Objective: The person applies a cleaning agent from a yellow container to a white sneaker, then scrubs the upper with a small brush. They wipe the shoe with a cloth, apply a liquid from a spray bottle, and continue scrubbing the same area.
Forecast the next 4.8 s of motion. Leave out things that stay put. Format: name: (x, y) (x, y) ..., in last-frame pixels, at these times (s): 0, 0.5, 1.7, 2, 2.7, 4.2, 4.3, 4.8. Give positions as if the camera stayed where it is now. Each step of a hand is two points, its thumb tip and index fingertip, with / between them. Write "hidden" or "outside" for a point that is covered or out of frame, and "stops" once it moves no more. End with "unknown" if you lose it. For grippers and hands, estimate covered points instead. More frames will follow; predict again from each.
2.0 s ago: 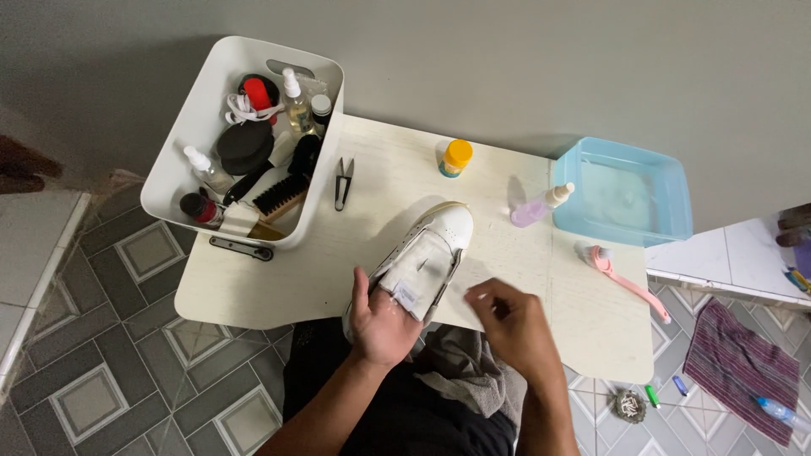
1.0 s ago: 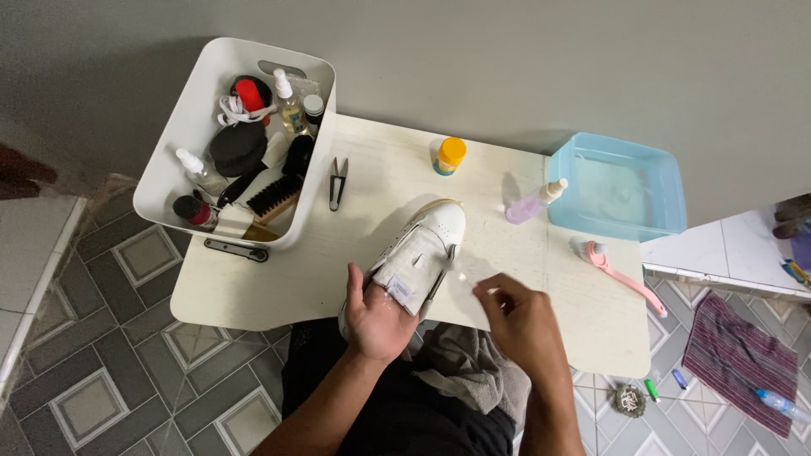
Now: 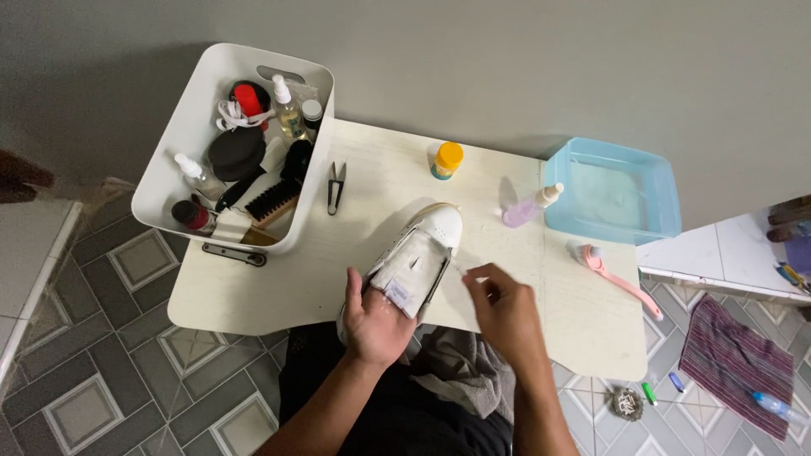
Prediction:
clear toothbrush: (461, 272) (448, 270) (449, 265) (432, 288) (448, 268) (456, 264) (437, 292) (429, 293)
left hand: (349, 275)/(399, 249) (350, 276)/(399, 253) (351, 278)/(400, 253) (351, 277)/(400, 250) (350, 277)/(401, 253) (350, 277)/(402, 252) (352, 277)/(401, 251) (352, 270)/(417, 249)
right hand: (467, 286)/(461, 283) (459, 281)/(452, 280) (461, 276)/(455, 274) (440, 293)/(432, 298) (457, 280)/(452, 281) (468, 277)/(464, 278) (449, 302)/(441, 301) (437, 299)/(432, 313)

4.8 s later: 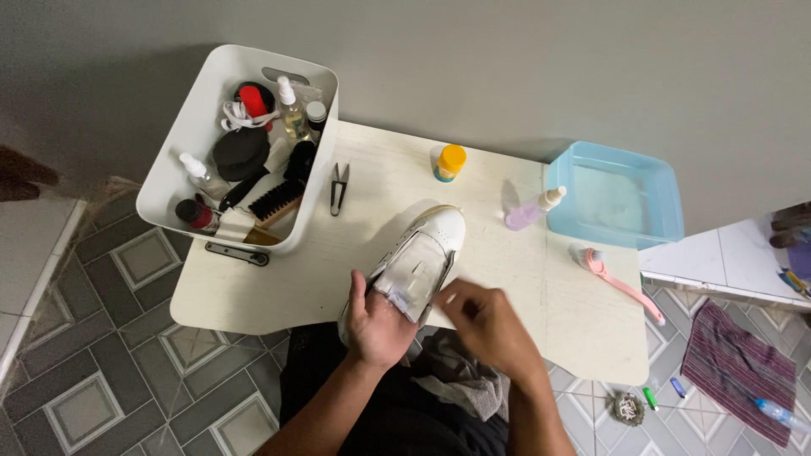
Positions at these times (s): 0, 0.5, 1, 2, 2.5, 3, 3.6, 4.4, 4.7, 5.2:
clear toothbrush: (431, 294) (426, 298) (423, 296) (417, 305) (422, 305) (423, 306) (463, 276) (459, 282) (508, 252) (485, 253)
left hand: (354, 271)/(419, 250) (355, 273)/(409, 249) (353, 275)/(406, 250) (354, 269)/(407, 249) (354, 276)/(409, 253) (354, 276)/(407, 252) (353, 275)/(407, 249) (354, 279)/(406, 253) stops
right hand: (438, 300)/(433, 314) (435, 310)/(431, 315) (440, 302)/(429, 308) (428, 312)/(425, 318) (431, 311)/(429, 315) (433, 313)/(433, 313) (468, 283)/(461, 281) (467, 288)/(454, 289) (512, 270)/(510, 266) (510, 234)/(558, 215)

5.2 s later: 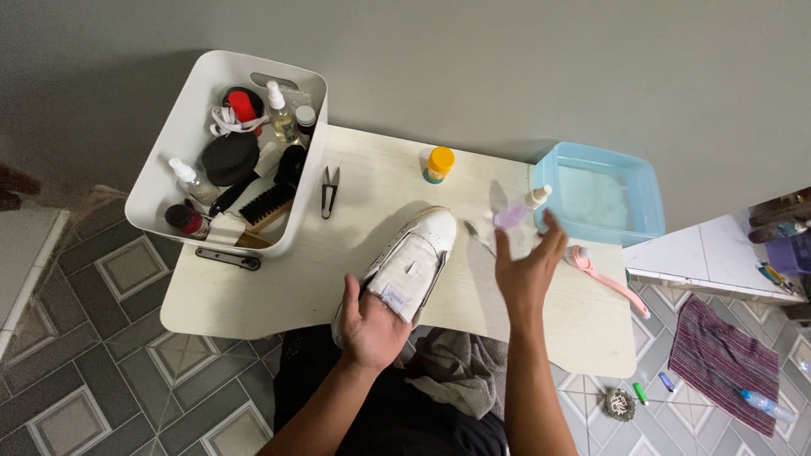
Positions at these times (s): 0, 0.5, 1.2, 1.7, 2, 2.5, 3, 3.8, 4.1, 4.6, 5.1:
clear toothbrush: (488, 247) (488, 247) (488, 247) (488, 247) (488, 247) (488, 247) (488, 247) (488, 247) (513, 241) (493, 260) (443, 318)
lilac spray bottle: (520, 209) (490, 252) (433, 282) (448, 291) (452, 274) (458, 251) (539, 235) (539, 243) stops
left hand: (347, 283)/(394, 256) (350, 272)/(398, 248) (346, 274)/(400, 246) (347, 273)/(400, 246) (349, 276)/(394, 249) (347, 274)/(397, 247) (397, 263)/(419, 247) (418, 264)/(424, 253) (416, 269)/(427, 256) (410, 284)/(421, 260) (386, 284)/(418, 265)
right hand: (498, 234)/(544, 213) (472, 261)/(496, 212) (437, 298)/(415, 262) (445, 302)/(425, 271) (453, 284)/(437, 254) (449, 265)/(450, 226) (528, 224)/(562, 206) (523, 256)/(584, 238) (498, 277)/(499, 256) (508, 289)/(499, 272) (454, 331)/(444, 338)

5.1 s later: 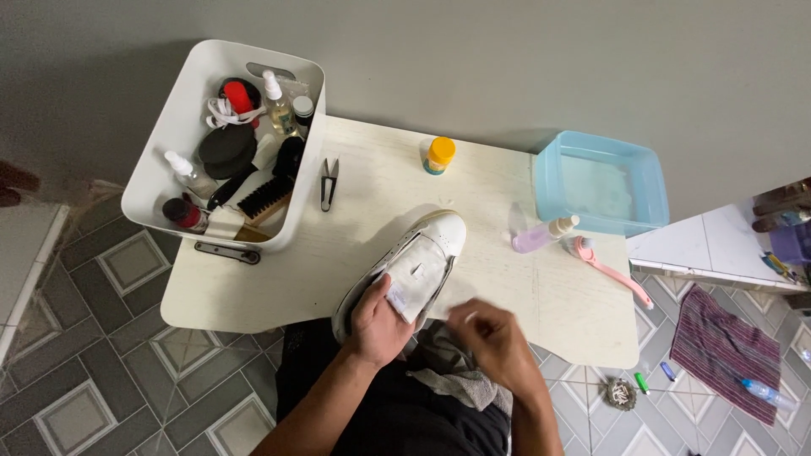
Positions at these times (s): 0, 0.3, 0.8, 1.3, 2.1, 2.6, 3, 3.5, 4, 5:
clear toothbrush: (444, 314) (455, 299) (456, 297) (470, 278) (443, 288) (445, 276) (449, 268) (452, 266) (449, 270) (464, 270)
left hand: (386, 277)/(419, 258) (379, 274)/(416, 256) (373, 270)/(414, 254) (372, 273)/(413, 258) (372, 269)/(420, 257) (365, 273)/(426, 261) (361, 272)/(420, 261) (364, 279)/(427, 264) (369, 282)/(431, 269) (352, 275)/(419, 259)
right hand: (455, 324)/(446, 331) (455, 319)/(451, 319) (468, 314)/(455, 306) (478, 290)/(472, 289) (447, 301)/(437, 304) (452, 291)/(444, 294) (460, 284)/(447, 283) (462, 277)/(456, 281) (460, 282)/(454, 287) (470, 283)/(464, 286)

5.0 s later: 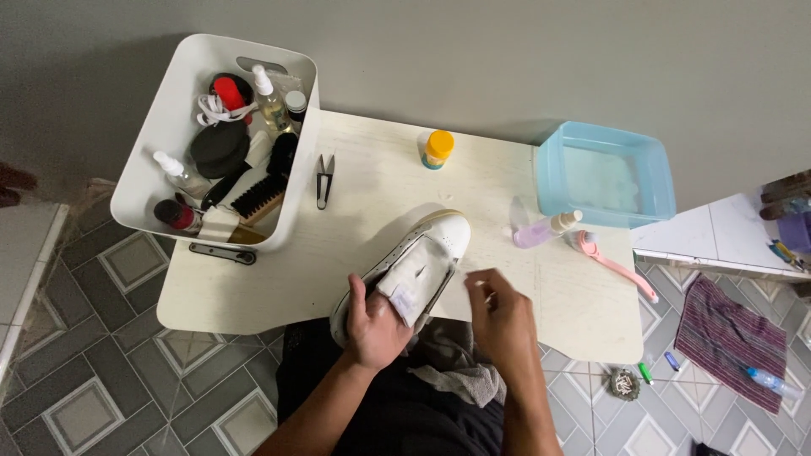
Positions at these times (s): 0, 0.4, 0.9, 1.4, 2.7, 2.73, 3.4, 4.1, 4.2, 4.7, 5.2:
clear toothbrush: (463, 274) (443, 299) (443, 306) (455, 306) (465, 283) (460, 289) (462, 286) (457, 272) (440, 296) (433, 300) (427, 295)
left hand: (350, 276)/(418, 258) (348, 278)/(414, 262) (345, 276)/(408, 260) (344, 270)/(408, 251) (352, 268)/(408, 252) (352, 268)/(407, 252) (351, 269)/(405, 252) (354, 268)/(406, 252) (355, 269)/(411, 255) (354, 269)/(409, 253) (353, 268)/(401, 244)
right hand: (471, 283)/(464, 287) (451, 303)/(449, 318) (453, 314)/(448, 325) (468, 315)/(464, 330) (472, 289)/(474, 300) (467, 295)/(469, 306) (470, 293)/(469, 303) (466, 279)/(468, 294) (446, 299)/(446, 313) (439, 302)/(446, 316) (439, 300)/(446, 308)

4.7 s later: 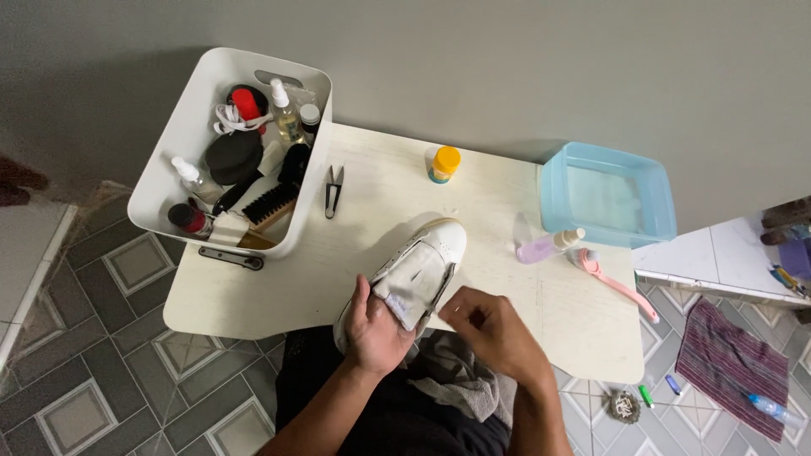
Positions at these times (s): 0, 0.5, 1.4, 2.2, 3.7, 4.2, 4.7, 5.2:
clear toothbrush: (436, 310) (430, 305) (445, 299) (430, 320) (420, 316) (429, 319) (443, 310) (440, 309)
left hand: (359, 278)/(412, 264) (357, 277)/(405, 255) (359, 273)/(417, 256) (359, 281)/(417, 267) (362, 291)/(426, 278) stops
right hand: (442, 312)/(449, 327) (442, 310)/(448, 319) (452, 301)/(454, 309) (435, 318)/(436, 322) (431, 315)/(424, 325) (439, 316)/(437, 326) (449, 312)/(448, 319) (446, 312)/(445, 320)

